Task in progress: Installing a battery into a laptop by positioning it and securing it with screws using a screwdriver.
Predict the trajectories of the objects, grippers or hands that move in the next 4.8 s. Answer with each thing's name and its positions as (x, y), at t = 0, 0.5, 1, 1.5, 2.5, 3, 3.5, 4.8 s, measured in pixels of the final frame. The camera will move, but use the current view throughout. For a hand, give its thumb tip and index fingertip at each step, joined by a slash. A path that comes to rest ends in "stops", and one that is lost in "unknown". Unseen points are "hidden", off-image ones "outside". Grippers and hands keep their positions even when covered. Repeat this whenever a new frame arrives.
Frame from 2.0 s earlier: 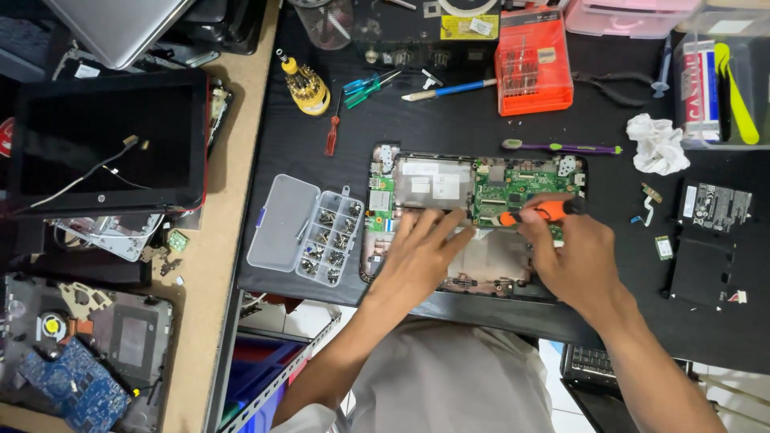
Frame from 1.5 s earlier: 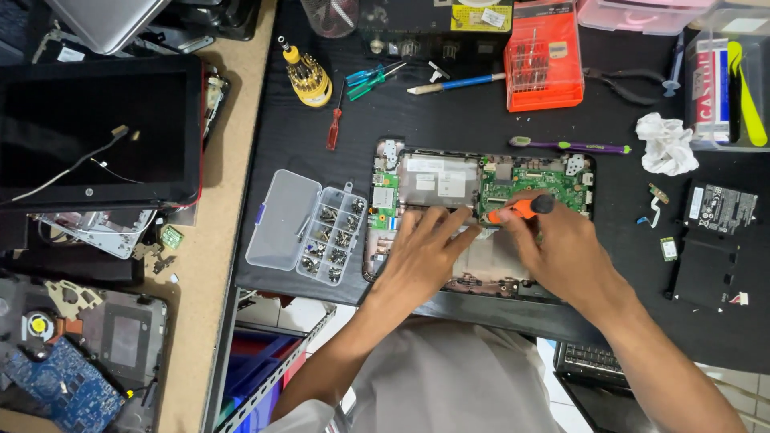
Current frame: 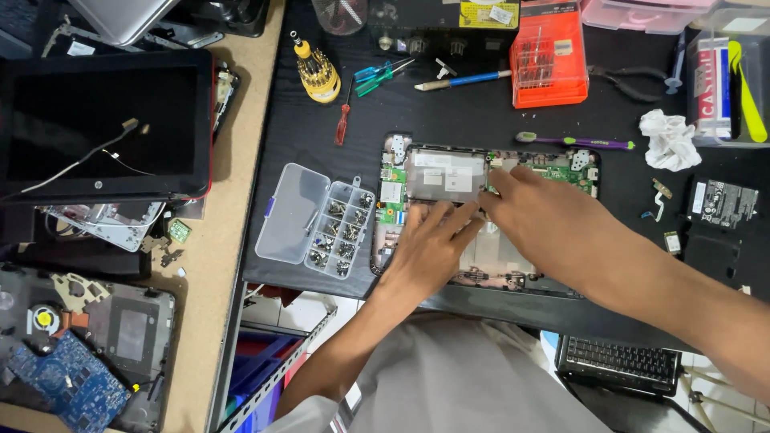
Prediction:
left hand: (436, 233)/(476, 220) (462, 227)/(480, 224) stops
right hand: (543, 238)/(495, 209) (527, 218)/(504, 214) (526, 220)/(500, 211) (532, 218)/(518, 216) (516, 216)/(497, 204) (518, 218)/(497, 215) (518, 213)/(502, 214) (517, 210)/(514, 210)

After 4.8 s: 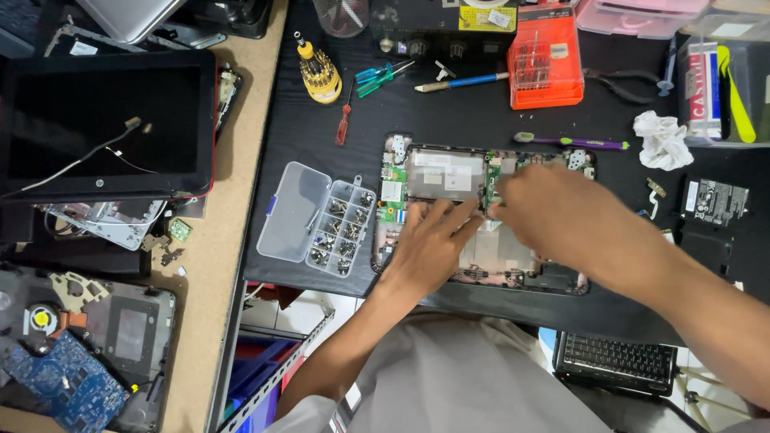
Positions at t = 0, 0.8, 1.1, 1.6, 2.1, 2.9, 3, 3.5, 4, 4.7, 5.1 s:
orange and black screwdriver: (496, 212) (614, 219) (565, 182) (538, 180) (533, 212) (509, 211) (506, 211) (490, 210) (488, 209) (491, 207) (495, 209)
left hand: (459, 227)/(477, 223) (438, 237)/(486, 216) (442, 238)/(485, 214) (441, 238)/(479, 216) (441, 240)/(480, 216) (454, 227)/(477, 221) stops
right hand: (516, 207)/(512, 207) (608, 228)/(609, 211) (563, 189)/(560, 175) (534, 186)/(534, 168) (533, 217)/(529, 207) (501, 214)/(507, 219) (497, 211)/(505, 220) (501, 216)/(481, 193) (495, 210)/(473, 176) (494, 218)/(480, 161) (509, 206)/(481, 175)

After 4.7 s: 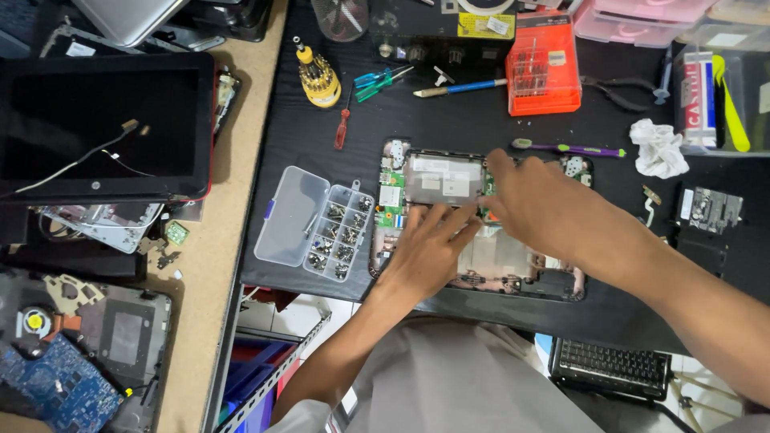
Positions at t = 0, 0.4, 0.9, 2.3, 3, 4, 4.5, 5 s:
orange and black screwdriver: (491, 214) (494, 216) (547, 264) (427, 231) (369, 189) (317, 177) (316, 174) (318, 182)
left hand: (454, 234)/(476, 227) (454, 234)/(476, 227) (481, 264)/(478, 230) (319, 252)/(311, 239) (323, 250)/(312, 226) (322, 246)/(310, 223) (320, 245)/(307, 227) (320, 244)/(304, 228)
right hand: (494, 225)/(480, 168) (509, 214)/(480, 182) (536, 275)/(536, 250) (423, 232)/(441, 216) (373, 198)/(381, 160) (329, 190)/(328, 160) (328, 189)/(327, 158) (329, 198)/(327, 163)

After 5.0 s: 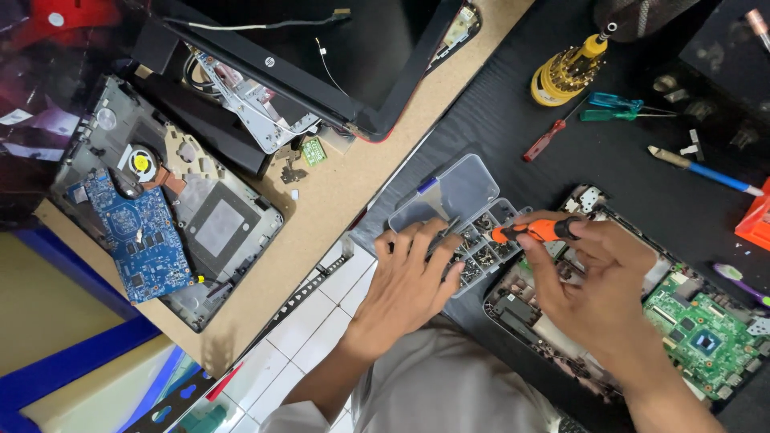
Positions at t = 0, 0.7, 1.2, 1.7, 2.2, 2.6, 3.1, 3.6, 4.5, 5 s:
orange and black screwdriver: (535, 230) (600, 249) (603, 265) (597, 266) (575, 271) (530, 261) (576, 281) (593, 290) (622, 302) outside
left hand: (460, 263)/(455, 239) (449, 269)/(466, 247) (461, 263)/(461, 246) (450, 276)/(466, 262) (454, 285)/(465, 274) (456, 285)/(469, 274) (493, 278)/(482, 259) (489, 270)/(486, 262) (514, 286)/(510, 270) (587, 403)/(587, 388)
right hand: (528, 246)/(578, 229) (586, 260)/(658, 260) (592, 273)/(669, 282) (583, 274)/(655, 284) (565, 281)/(638, 290) (521, 271)/(567, 266) (573, 287)/(646, 299) (587, 292)/(664, 314) (617, 298)/(706, 323) outside

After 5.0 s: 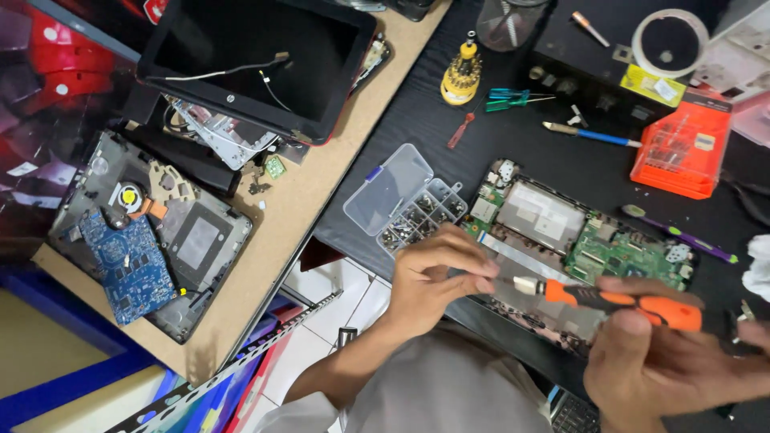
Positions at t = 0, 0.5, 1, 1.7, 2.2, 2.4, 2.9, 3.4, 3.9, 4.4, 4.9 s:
orange and black screwdriver: (611, 302) (684, 354) (743, 352) (646, 279) (628, 273) (613, 274) (577, 269) hidden hidden hidden hidden
left hand: (493, 288)/(487, 272) (565, 311)/(567, 307) (603, 312)/(615, 278) (553, 281)/(576, 276) (538, 284)/(570, 274) (538, 279)/(569, 273) (522, 282)/(571, 272) (543, 284)/(569, 278) stops
right hand: (636, 299)/(737, 312) (723, 367)/outside (754, 353)/outside (624, 280)/(680, 275) (618, 280)/(616, 270) (613, 293)/(617, 266) (615, 316)/(596, 271) (619, 285)/(601, 276) (624, 289)/(601, 275) (622, 285)/(598, 271) (598, 287)/(592, 268)

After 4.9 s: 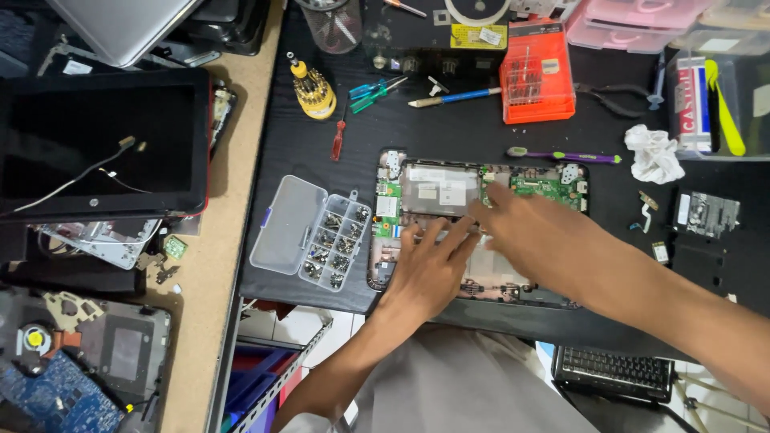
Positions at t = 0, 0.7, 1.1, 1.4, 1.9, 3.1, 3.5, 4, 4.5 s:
orange and black screwdriver: hidden hidden hidden hidden (560, 211) (515, 216) (495, 223) (483, 227) (484, 225)
right hand: (496, 239)/(487, 223) (500, 235)/(488, 225) (504, 232)/(491, 226) (501, 229)/(495, 229) (542, 215)/(551, 209) (501, 218)/(511, 219) (502, 222)/(512, 226) (501, 236)/(477, 219) (504, 229)/(477, 201)

